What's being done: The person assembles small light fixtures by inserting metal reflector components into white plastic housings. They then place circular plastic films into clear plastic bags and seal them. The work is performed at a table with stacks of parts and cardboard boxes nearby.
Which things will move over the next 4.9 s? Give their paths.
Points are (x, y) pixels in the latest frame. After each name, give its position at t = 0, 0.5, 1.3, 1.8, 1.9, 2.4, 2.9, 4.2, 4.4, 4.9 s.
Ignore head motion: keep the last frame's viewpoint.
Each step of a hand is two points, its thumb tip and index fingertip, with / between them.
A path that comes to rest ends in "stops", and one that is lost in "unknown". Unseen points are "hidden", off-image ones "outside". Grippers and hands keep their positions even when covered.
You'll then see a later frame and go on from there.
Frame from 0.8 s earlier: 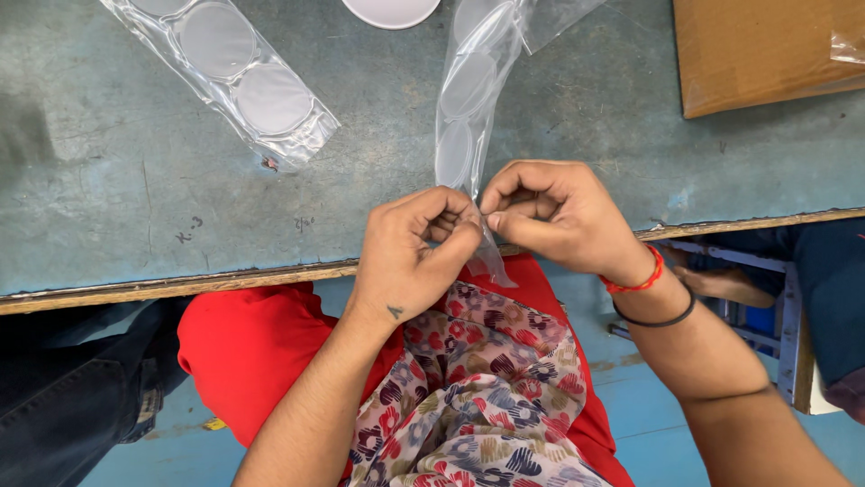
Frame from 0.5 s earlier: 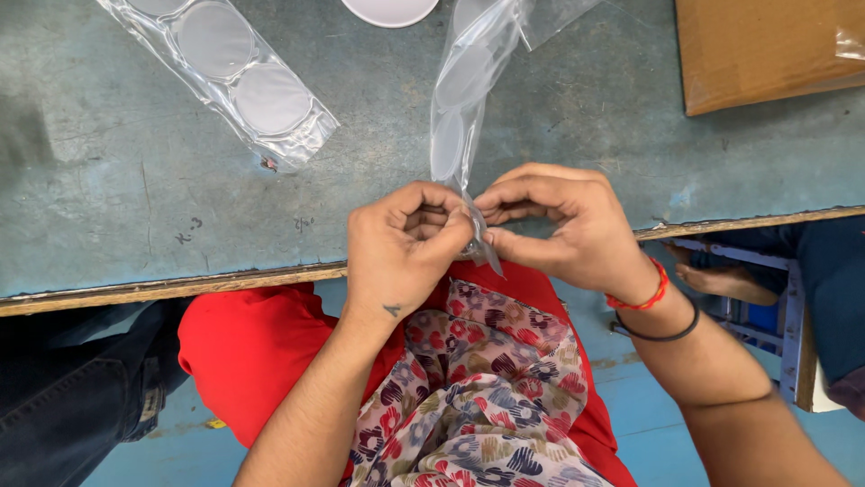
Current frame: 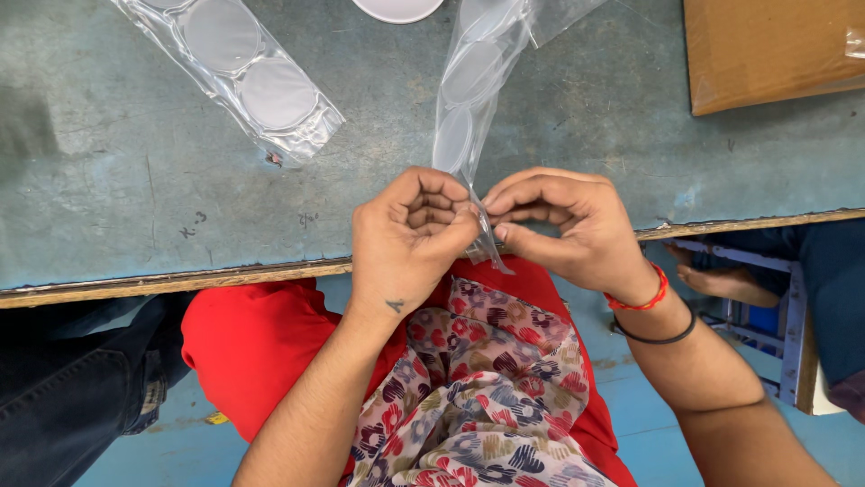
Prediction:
clear plastic sleeve of round discs: (468, 111) (467, 112) (465, 110) (461, 86) (446, 82) (460, 73) (472, 83) (468, 86) stops
left hand: (471, 211)/(463, 196) (473, 212)/(464, 196) (482, 221)/(462, 201) (437, 233)/(422, 218) (413, 223)/(394, 205) (425, 214)/(399, 207) (460, 205)/(430, 205) (467, 210)/(444, 191) stops
right hand: (501, 230)/(492, 205) (496, 245)/(498, 211) (504, 250)/(495, 212) (480, 245)/(473, 225) (460, 245)/(453, 227) (459, 219)/(449, 221) (498, 200)/(488, 207) (491, 226)/(487, 201) (494, 221)/(487, 200) (500, 214)/(495, 202)

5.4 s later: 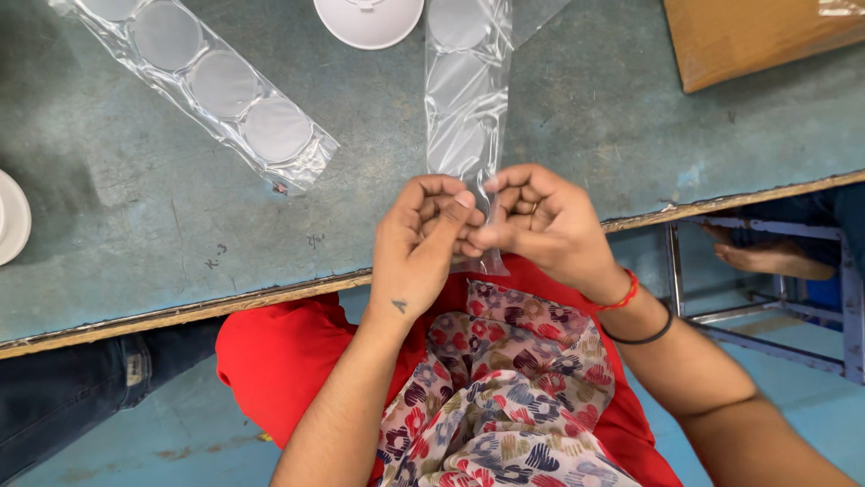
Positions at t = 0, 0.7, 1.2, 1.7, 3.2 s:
clear plastic sleeve of round discs: (465, 122) (458, 203) (375, 154) (296, 121) (302, 126)
torn piece of clear plastic sleeve: hidden hidden hidden (502, 224) (443, 161)
left hand: (468, 200)/(462, 189) (471, 122)/(464, 138) (427, 61)/(412, 87) (375, 17)/(361, 47) (423, 176)/(432, 140)
right hand: (493, 224)/(491, 197) (496, 151)/(495, 149) (428, 146)/(467, 150) (496, 172)/(520, 185) (465, 111)/(445, 125)

